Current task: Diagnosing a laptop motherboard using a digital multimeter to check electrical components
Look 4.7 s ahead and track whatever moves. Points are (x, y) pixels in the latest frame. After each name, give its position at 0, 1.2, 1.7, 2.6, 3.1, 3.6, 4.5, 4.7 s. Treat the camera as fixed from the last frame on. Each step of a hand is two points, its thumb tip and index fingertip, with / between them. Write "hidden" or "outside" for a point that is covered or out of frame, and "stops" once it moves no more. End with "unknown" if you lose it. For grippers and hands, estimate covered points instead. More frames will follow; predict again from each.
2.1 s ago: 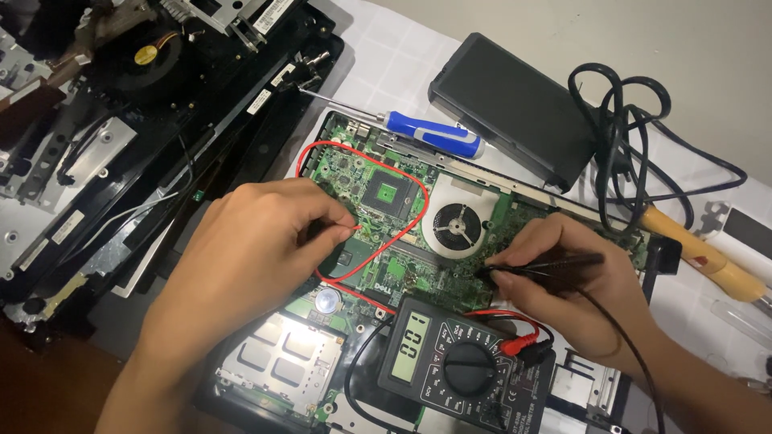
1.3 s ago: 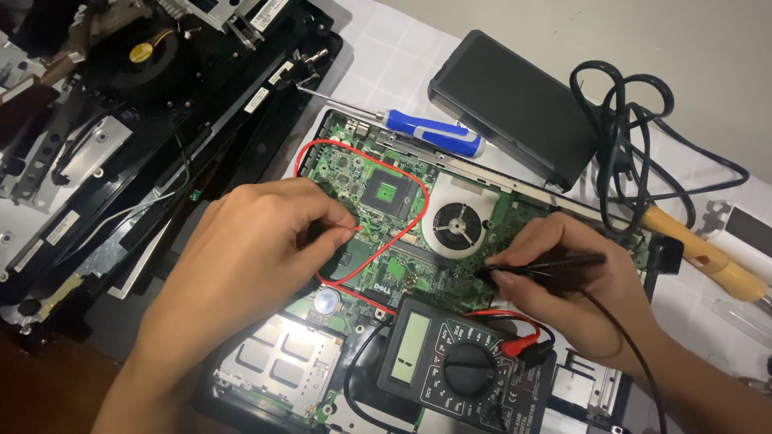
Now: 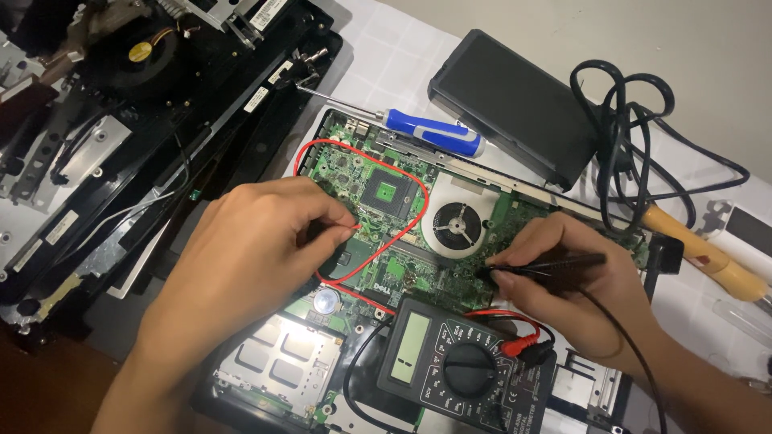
red multimeter test lead: (351, 227) (353, 226) (353, 226) (353, 225) (353, 225) (339, 220) (333, 227) (333, 227)
left hand: (346, 228)/(347, 235) (346, 230)/(348, 231) (348, 231)/(351, 229) (346, 229)/(348, 232) (345, 229)/(348, 229) (323, 228)/(330, 232) (317, 236)/(324, 240) (318, 236)/(323, 238)

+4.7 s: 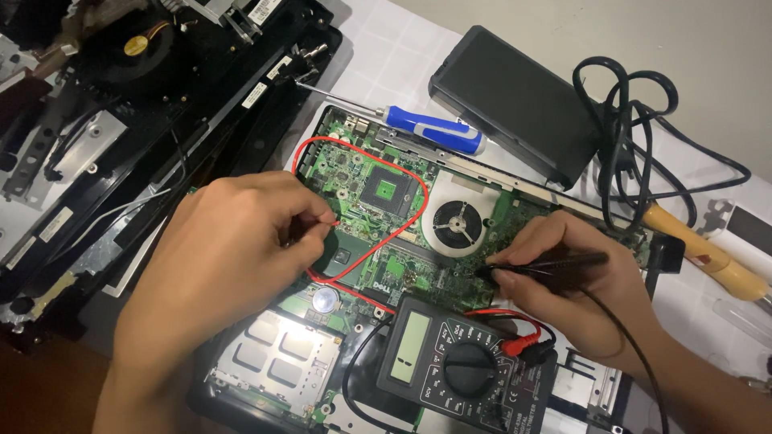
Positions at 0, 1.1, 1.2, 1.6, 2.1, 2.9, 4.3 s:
red multimeter test lead: (333, 223) (334, 223) (335, 223) (334, 223) (334, 223) (339, 182) (344, 174)
left hand: (318, 232)/(323, 234) (320, 231)/(325, 232) (320, 231)/(325, 233) (320, 230)/(325, 232) (320, 229)/(324, 236) (322, 194)/(332, 194) (333, 179)/(338, 177)

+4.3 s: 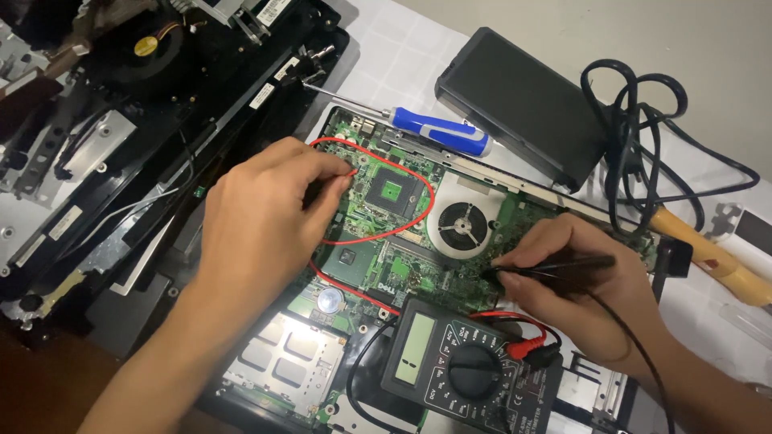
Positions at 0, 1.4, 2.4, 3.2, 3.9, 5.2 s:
red multimeter test lead: (350, 174) (350, 175) (363, 171) (365, 171) (460, 207) (509, 234)
black multimeter probe: (563, 266) (564, 267) (564, 267) (562, 266) (641, 243) (619, 238)
left hand: (338, 179)/(344, 177) (339, 182)/(345, 181) (352, 177)/(360, 174) (351, 176)/(359, 174) (446, 209)/(455, 201) (494, 226)/(505, 227)
right hand: (510, 283)/(517, 268) (510, 283)/(519, 269) (512, 282)/(519, 268) (510, 283)/(520, 268) (581, 235)/(601, 238) (564, 240)/(575, 236)

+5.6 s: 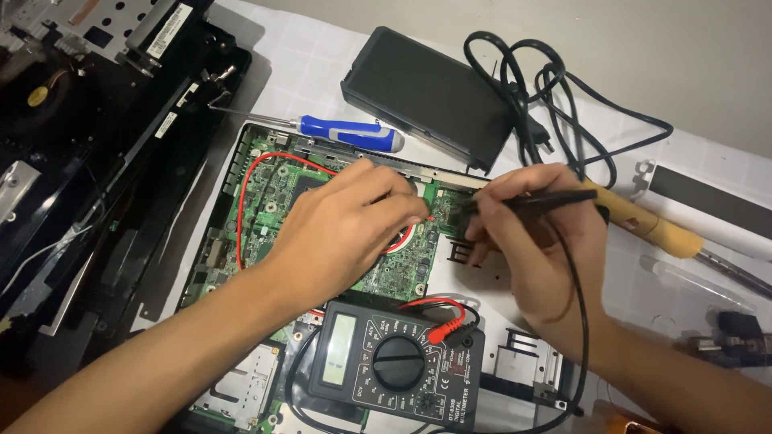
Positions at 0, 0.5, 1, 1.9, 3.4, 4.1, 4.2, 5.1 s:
black multimeter probe: (536, 203) (524, 200) (523, 199) (542, 198) (527, 198) (522, 198) stops

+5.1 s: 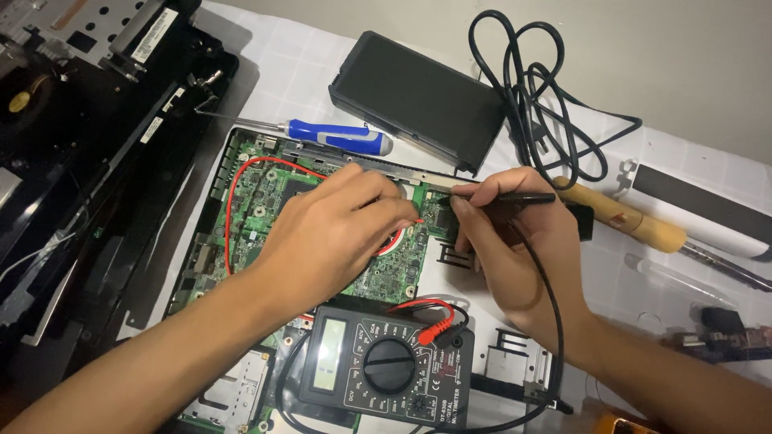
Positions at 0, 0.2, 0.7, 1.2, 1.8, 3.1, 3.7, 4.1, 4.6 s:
black multimeter probe: (503, 200) (504, 200) (502, 202) (508, 203) (590, 239) (523, 238) stops
right hand: (460, 203)/(477, 206) (463, 202)/(479, 209) (459, 203)/(478, 208) (463, 203)/(480, 208) (542, 242)/(541, 222) (503, 243)/(498, 222) stops

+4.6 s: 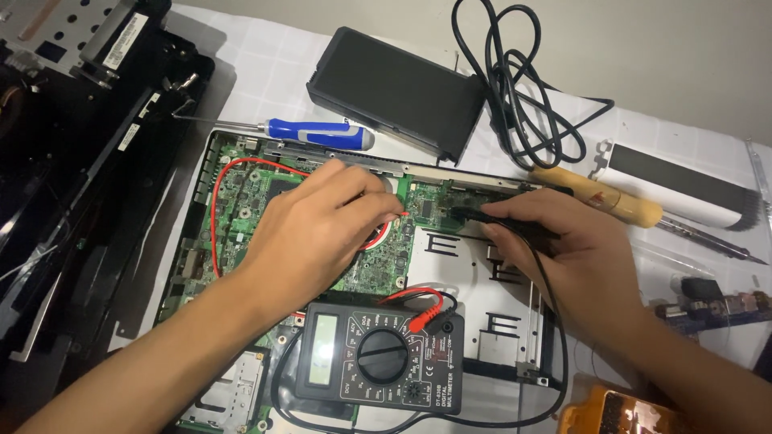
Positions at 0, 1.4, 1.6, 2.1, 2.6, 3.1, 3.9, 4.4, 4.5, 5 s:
black multimeter probe: (503, 223) (497, 231) (497, 231) (494, 233) (496, 232) (502, 229) (500, 230) (505, 238) (495, 254) (466, 246)
right hand: (491, 230)/(485, 212) (487, 237)/(480, 221) (486, 237)/(479, 220) (485, 238)/(474, 221) (486, 237)/(478, 222) (491, 233)/(485, 221) (489, 234)/(482, 220) (488, 243)/(481, 228) (479, 261)/(469, 242) (453, 256)/(449, 241)

